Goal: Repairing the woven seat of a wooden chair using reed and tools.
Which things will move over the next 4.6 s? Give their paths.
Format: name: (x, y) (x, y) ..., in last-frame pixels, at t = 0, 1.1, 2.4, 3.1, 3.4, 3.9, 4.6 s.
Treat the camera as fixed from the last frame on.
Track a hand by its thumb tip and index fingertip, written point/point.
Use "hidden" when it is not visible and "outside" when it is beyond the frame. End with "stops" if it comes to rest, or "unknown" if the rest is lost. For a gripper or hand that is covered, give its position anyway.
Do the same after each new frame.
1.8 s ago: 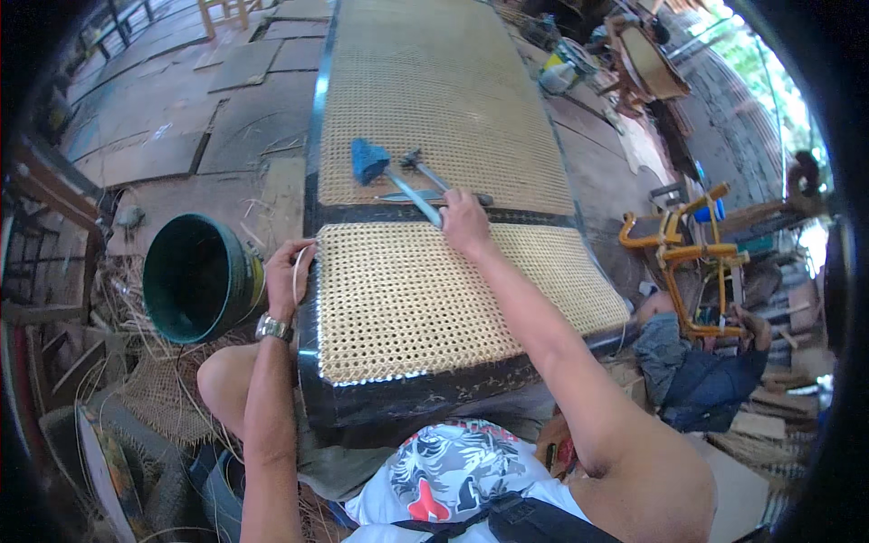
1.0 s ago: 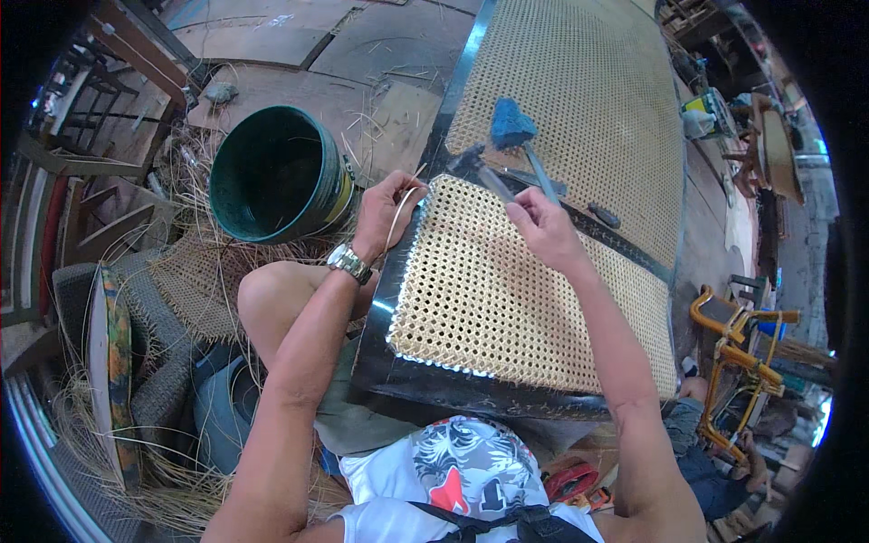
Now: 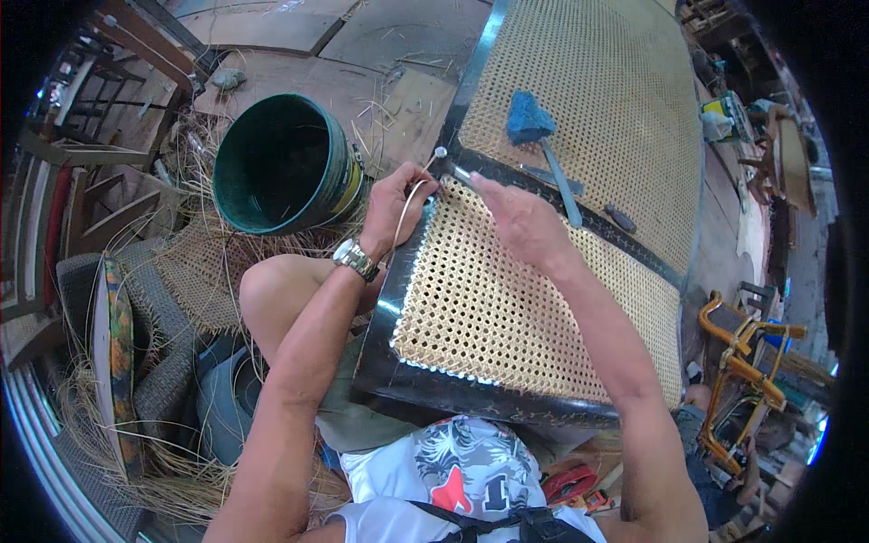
small metal hammer: (467, 179) (495, 160) (588, 172) (627, 226) stops
flat steel knife: (549, 178) (549, 178) (549, 178) (542, 177) (540, 177) (540, 175) (625, 373)
long pale reed binding strip: (405, 210) (408, 209) (381, 202) (372, 335) stops
short thin reed piece: hidden hidden hidden hidden (241, 416) (359, 434) (473, 374)
left hand: (431, 186)/(427, 184) (437, 189)/(431, 185) (322, 227)/(300, 162) (230, 430)/(233, 423) (234, 416)/(243, 410) (352, 433)/(365, 424) (464, 376)/(480, 382)
right hand: (494, 203)/(475, 176) (512, 191)/(508, 165) (583, 190)/(586, 165) (523, 189)/(532, 163) (555, 196)/(557, 176) (555, 182)/(556, 176) (606, 356)/(613, 356)

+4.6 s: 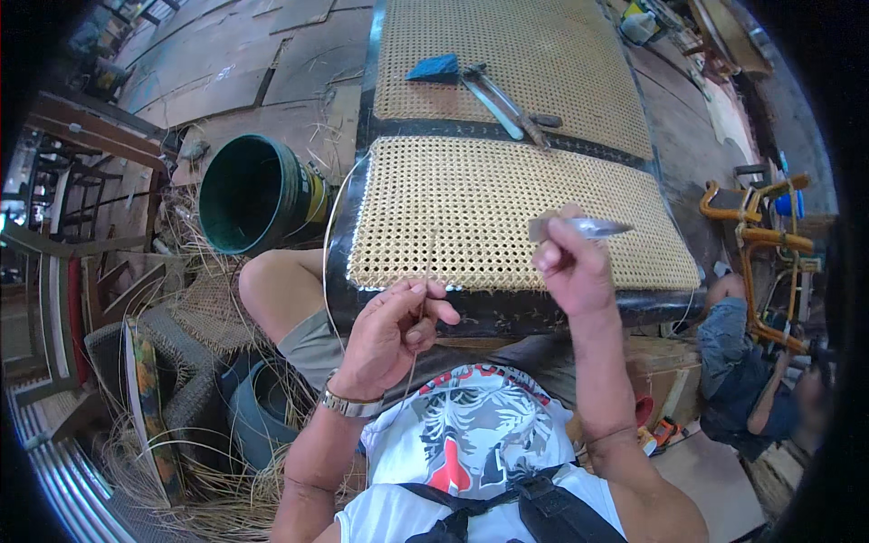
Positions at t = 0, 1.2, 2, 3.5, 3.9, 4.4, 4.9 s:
flat steel knife: (581, 228) (479, 242) (466, 147) (467, 124) stops
short thin reed piece: (426, 282) (415, 284) hidden (428, 288) (406, 267) (354, 139) (355, 122)
left hand: (418, 287)/(436, 288) (412, 302)/(424, 303) (350, 269)/(368, 255) (438, 327)/(426, 301) (398, 289)/(399, 272) (348, 150)/(343, 144) (351, 135)/(349, 127)
right hand: (558, 225)/(567, 223) (441, 252)/(455, 245) (463, 177)/(471, 164) (433, 305)/(423, 276) (408, 271)/(400, 243) (362, 143)/(358, 141) (362, 121)/(357, 120)

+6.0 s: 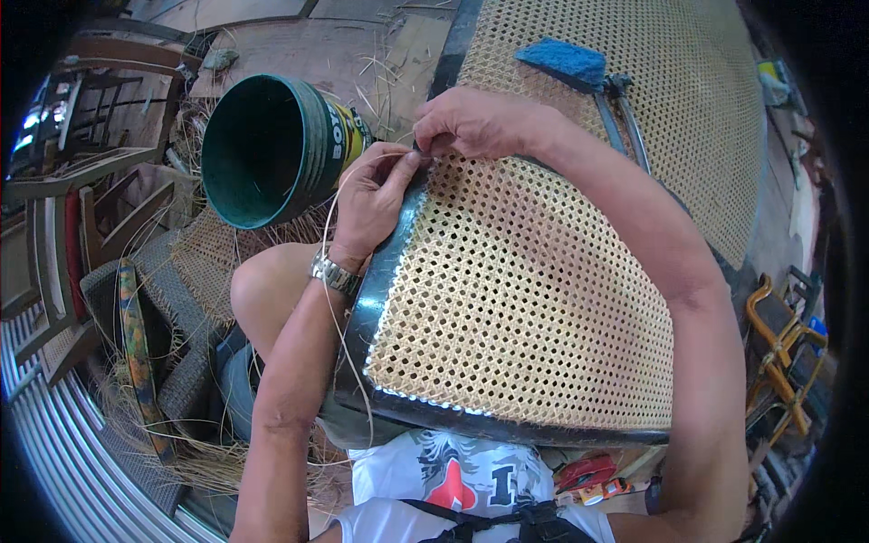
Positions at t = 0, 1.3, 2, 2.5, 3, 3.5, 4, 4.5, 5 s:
small metal hammer: (630, 125) (630, 125) (622, 119) (628, 117) (495, 158) (479, 158) (501, 149) (478, 151) (466, 155)
long pale reed binding strip: (327, 271) (372, 267) (377, 255) (385, 265) (394, 264) (400, 264) (421, 254) (434, 246) (434, 246)
left hand: (415, 158)/(418, 153) (418, 185)/(418, 179) (427, 177)/(428, 171) (431, 182)/(429, 166) (433, 188)/(427, 181) (433, 186)/(425, 181) (430, 177)/(411, 154) (413, 167)/(411, 162) (414, 168)/(411, 163)
right hand: (441, 148)/(429, 145) (432, 164)/(425, 161) (614, 134)/(622, 118) (625, 155)/(632, 149) (519, 195)/(514, 169) (509, 184)/(498, 156) (518, 187)/(518, 165) (509, 199)/(481, 160) (505, 192)/(473, 156)

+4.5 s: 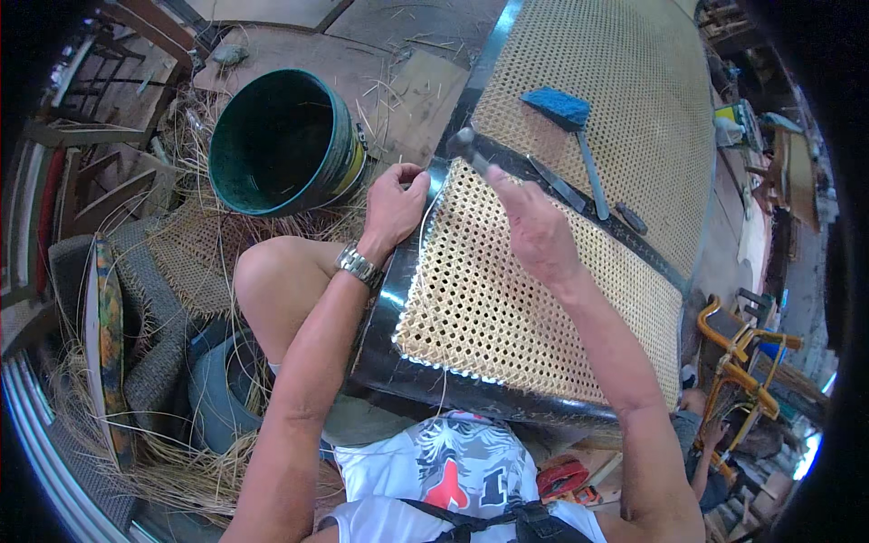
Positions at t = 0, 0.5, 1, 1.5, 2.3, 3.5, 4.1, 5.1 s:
small metal hammer: (486, 167) (477, 169) (483, 174) (574, 165) (589, 171) stops
flat steel knife: (555, 182) (555, 182) (555, 182) (555, 182) (556, 180) (587, 373) (590, 375) (575, 243)
short thin reed piece: hidden hidden hidden hidden hidden (502, 353) (502, 372) hidden
left hand: (425, 176)/(419, 174) (426, 177)/(418, 175) (427, 173)/(418, 171) (463, 162)/(429, 152) (141, 368)/(131, 317) (478, 383)/(487, 370) (489, 385)/(492, 373) (434, 360)/(455, 329)
right hand: (509, 206)/(491, 173) (506, 200)/(486, 169) (502, 200)/(493, 176) (578, 183)/(584, 169) (569, 192)/(580, 189) (559, 355)/(564, 357) (558, 358)/(559, 357) (576, 257)/(582, 254)

